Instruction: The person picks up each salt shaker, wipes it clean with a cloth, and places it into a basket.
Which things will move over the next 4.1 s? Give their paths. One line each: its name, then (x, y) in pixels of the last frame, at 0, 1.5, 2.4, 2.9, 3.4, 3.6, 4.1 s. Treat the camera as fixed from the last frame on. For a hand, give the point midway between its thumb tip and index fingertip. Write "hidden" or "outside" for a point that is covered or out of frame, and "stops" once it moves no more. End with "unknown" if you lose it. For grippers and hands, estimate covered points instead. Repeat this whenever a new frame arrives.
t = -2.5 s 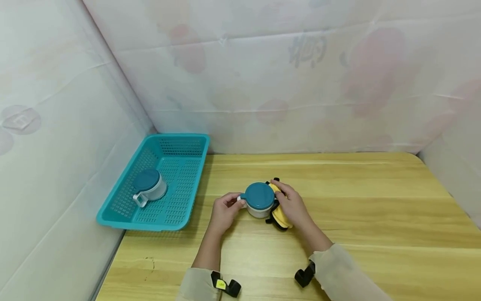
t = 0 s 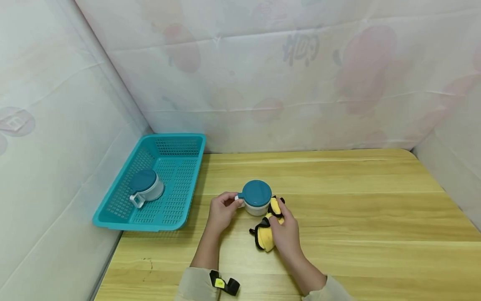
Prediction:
salt shaker with blue lid: (256, 198) (262, 215) (267, 208) (267, 195) (264, 192) stops
yellow cloth with black trim: (268, 227) (284, 208) (287, 199) (289, 199) (285, 211) (284, 216) (288, 209)
left hand: (249, 200) (255, 207) (258, 201) (259, 194) stops
right hand: (283, 208) (272, 193) (274, 186) (290, 181) (296, 192) (296, 196) (302, 191)

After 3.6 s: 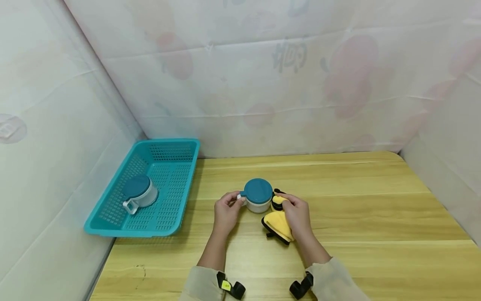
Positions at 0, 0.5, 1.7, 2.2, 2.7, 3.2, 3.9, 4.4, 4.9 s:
yellow cloth with black trim: (278, 219) (281, 212) (267, 225) (261, 229) (258, 228) (267, 220) (277, 225) (300, 216) (301, 220)
right hand: (289, 199) (295, 194) (276, 207) (267, 211) (265, 210) (276, 202) (285, 205) (310, 197) (310, 200)

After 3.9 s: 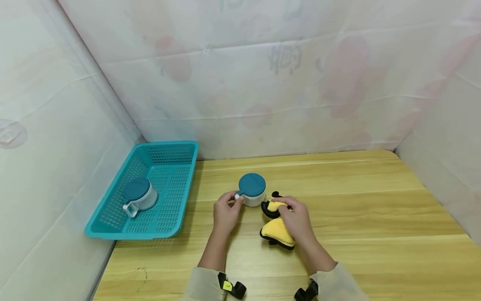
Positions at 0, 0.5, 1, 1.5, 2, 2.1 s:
salt shaker with blue lid: (252, 190) (252, 190) (251, 191) (244, 188) (229, 177) (225, 175)
yellow cloth with black trim: (277, 224) (299, 215) (300, 219) (319, 216) (327, 221) (327, 221)
left hand: (250, 195) (250, 195) (248, 197) (240, 194) unknown
right hand: (284, 204) (308, 196) (308, 199) (321, 197) (327, 203) (328, 203)

